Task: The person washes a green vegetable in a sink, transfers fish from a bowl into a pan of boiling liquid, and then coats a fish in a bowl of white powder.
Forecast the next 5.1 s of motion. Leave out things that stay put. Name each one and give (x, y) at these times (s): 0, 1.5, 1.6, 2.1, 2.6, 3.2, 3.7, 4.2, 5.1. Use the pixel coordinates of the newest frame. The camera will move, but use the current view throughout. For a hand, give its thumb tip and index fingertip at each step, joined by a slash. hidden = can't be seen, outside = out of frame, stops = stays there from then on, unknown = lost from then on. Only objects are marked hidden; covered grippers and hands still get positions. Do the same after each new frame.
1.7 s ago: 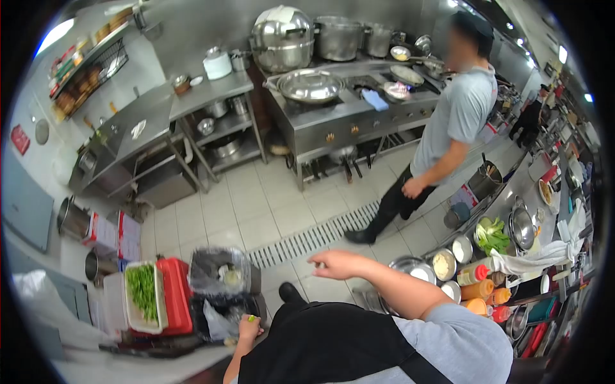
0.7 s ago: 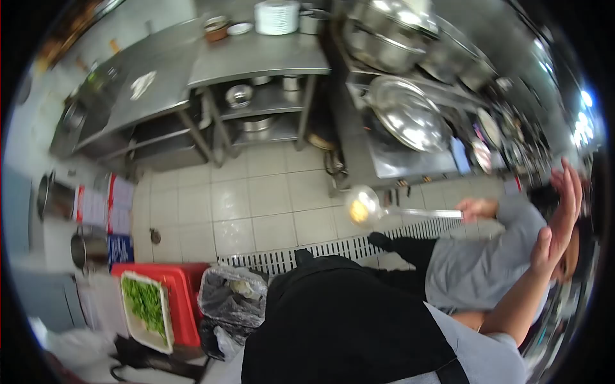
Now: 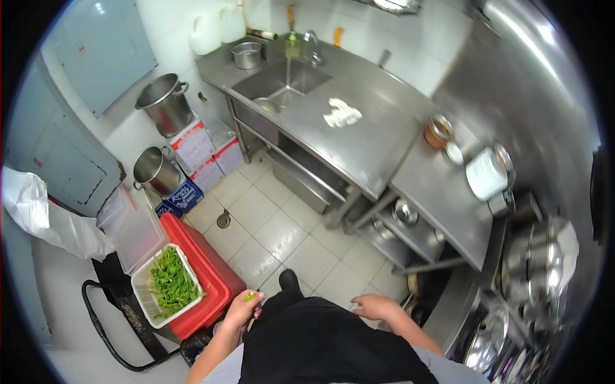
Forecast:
green pepper pieces: (250, 297) (308, 82) (307, 84) (301, 93) hidden hidden (343, 101) (398, 244) outside
left hand: (263, 290)/(259, 295) (307, 61)/(308, 65) (310, 66)/(311, 70) (307, 69)/(307, 71) (305, 53)/(305, 56) (285, 82)/(284, 85) (356, 94)/(356, 100) (395, 258)/(396, 263) outside
right hand: (353, 310)/(352, 297) (320, 62)/(321, 60) (318, 62)/(319, 64) (301, 55)/(299, 58) (320, 61)/(322, 62) (326, 90)/(337, 95) (235, 268)/(237, 269) (267, 315)/(265, 318) outside

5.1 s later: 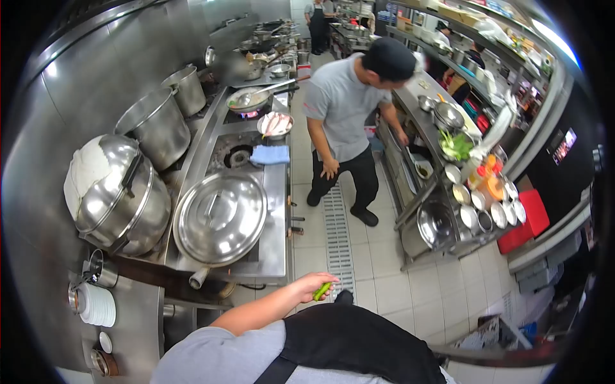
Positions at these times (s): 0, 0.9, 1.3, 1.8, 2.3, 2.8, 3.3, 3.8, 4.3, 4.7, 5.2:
green pepper pieces: (322, 290) (253, 102) (234, 102) (234, 102) (234, 102) (234, 102) hidden hidden hidden hidden hidden
long steel ladle with wooden grip: (269, 88) (269, 88) (269, 88) (269, 88) (265, 90) (264, 76) (257, 86) (263, 88) stops
left hand: (337, 274)/(338, 277) (249, 79)/(240, 86) (268, 77)/(271, 80) (289, 114)/(287, 117) (302, 108)/(297, 113) (310, 118)/(308, 124) (305, 134)/(305, 139) (291, 132)/(291, 138) (284, 135)/(282, 142) (283, 122)/(283, 129) (304, 125)/(302, 128)
right hand: (397, 348)/(399, 348) (378, 215)/(379, 215) (338, 165)/(337, 166) (308, 94)/(308, 95) (291, 80)/(280, 80) (282, 77)/(279, 78) (277, 87)/(269, 84) (282, 86)/(273, 83) (293, 81)/(284, 77) (293, 80)/(286, 78) (270, 123)/(265, 124)

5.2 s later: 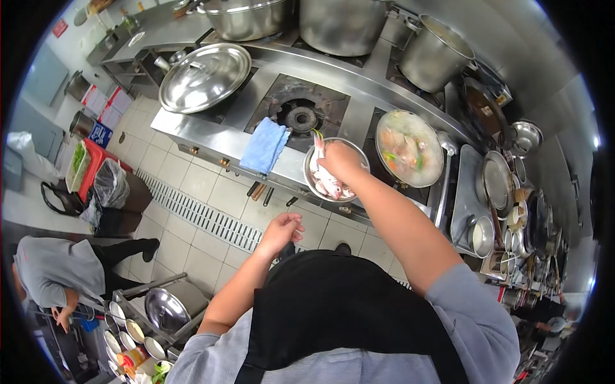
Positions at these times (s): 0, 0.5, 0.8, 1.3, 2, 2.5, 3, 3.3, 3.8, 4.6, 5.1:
small pink fish: (338, 168) (346, 166) (359, 178) (361, 184) (412, 156) (414, 150) (414, 151) hidden hidden hidden hidden
small pink fish: hidden hidden (334, 172) (334, 172) (334, 172) (334, 172) (332, 174) (331, 173) (343, 153) (364, 157) (385, 148)
left hand: (298, 217)/(300, 215) (304, 173)/(303, 172) (317, 167)/(312, 166) (311, 150)/(308, 149) (304, 173)/(297, 172) (278, 201)/(274, 203) (275, 212)/(272, 212) (274, 214)/(271, 215) (324, 159)/(325, 146) (346, 155)/(346, 152) (328, 159)/(325, 157)
right hand: (321, 158)/(328, 153) (354, 160)/(366, 160) (370, 176)/(380, 178) (374, 182)/(384, 183) (425, 146)/(428, 146) (426, 136)/(426, 136) (320, 148)/(329, 147) (317, 144)/(323, 143) (351, 135)/(353, 138) (381, 143)/(382, 144) (402, 132)/(402, 134)

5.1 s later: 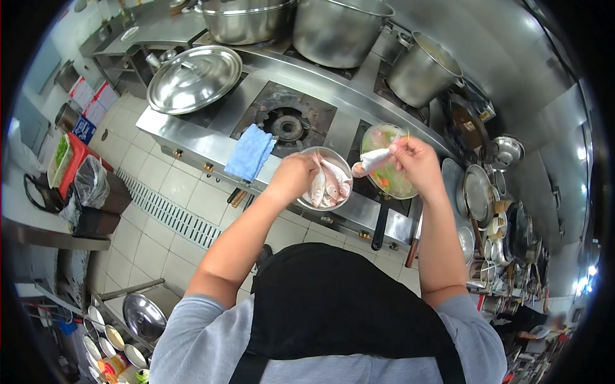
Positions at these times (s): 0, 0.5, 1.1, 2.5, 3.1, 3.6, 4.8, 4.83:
small pink fish: (374, 160) (417, 146) (402, 162) hidden hidden hidden hidden hidden
small pink fish: (318, 184) (318, 184) (318, 184) (371, 156) (397, 177) hidden hidden hidden
small pink fish: hidden hidden hidden (327, 179) (327, 179) (327, 179) (314, 171) (315, 171)
left hand: (316, 169)/(312, 167) (315, 180)/(310, 176) (315, 168)/(310, 165) (291, 190)/(282, 194) (274, 205)/(266, 211) (280, 209)/(273, 213) (304, 180)/(306, 172) (305, 178)/(308, 170)
right hand: (391, 145)/(391, 147) (425, 131)/(427, 137) (410, 152)/(414, 145) (380, 144)/(385, 142) (407, 170)/(409, 170) (361, 164)/(361, 163) (308, 181)/(319, 160) (309, 181)/(319, 157)

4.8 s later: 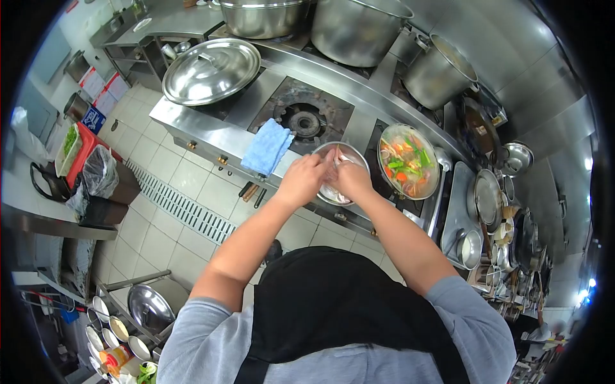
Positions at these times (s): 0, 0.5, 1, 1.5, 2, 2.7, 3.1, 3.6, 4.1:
small pink fish: (332, 168) (338, 175) (331, 174) (341, 177) (380, 169) (428, 148) (396, 165) (404, 167) (410, 170)
left hand: (324, 175)/(327, 167) (333, 176)/(334, 172) (322, 158)/(328, 156) (322, 156)/(328, 153) (214, 228)/(210, 215) (258, 155)/(255, 147) (273, 156)/(271, 143) (353, 181)/(355, 169) (349, 169)/(349, 162)
right hand: (327, 178)/(337, 154) (340, 183)/(344, 167) (345, 186)/(346, 185) (358, 180)/(361, 178) (401, 166)/(399, 166) (445, 140)/(443, 141) (418, 163)/(414, 161) (412, 187)/(411, 183) (402, 209)/(402, 206)

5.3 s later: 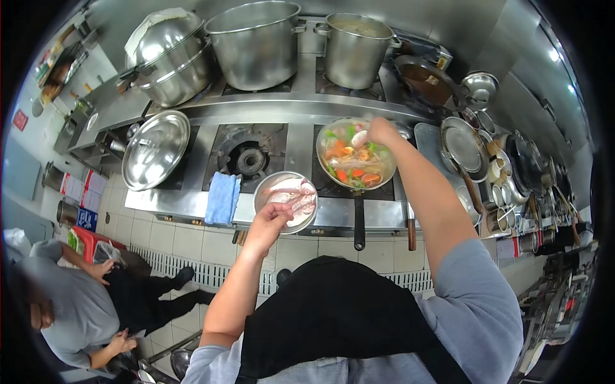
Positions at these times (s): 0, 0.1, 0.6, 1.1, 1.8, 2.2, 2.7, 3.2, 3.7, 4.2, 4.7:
small pink fish: (287, 186) (287, 186) (292, 189) (292, 173) (306, 188) (344, 198) (327, 200) (337, 218) (359, 223) (387, 160) (370, 147)
left hand: (289, 209)/(289, 207) (277, 210)/(277, 207) (294, 188)/(290, 179) (293, 185)/(284, 173) (284, 190)/(298, 200) (307, 220)/(304, 211) (325, 228)/(327, 209) (334, 222)/(330, 209) (340, 230)/(343, 212) (313, 234)/(315, 222) (273, 236)/(274, 226)
right hand: (364, 140)/(374, 133) (375, 134)/(378, 131) (350, 163)/(347, 158) (332, 197)/(331, 187) (317, 173)/(322, 172) (377, 144)/(382, 146) (381, 267)/(383, 270) (387, 231)/(387, 228) (378, 219)/(369, 210) (396, 159)/(398, 147) (368, 131)/(373, 126)

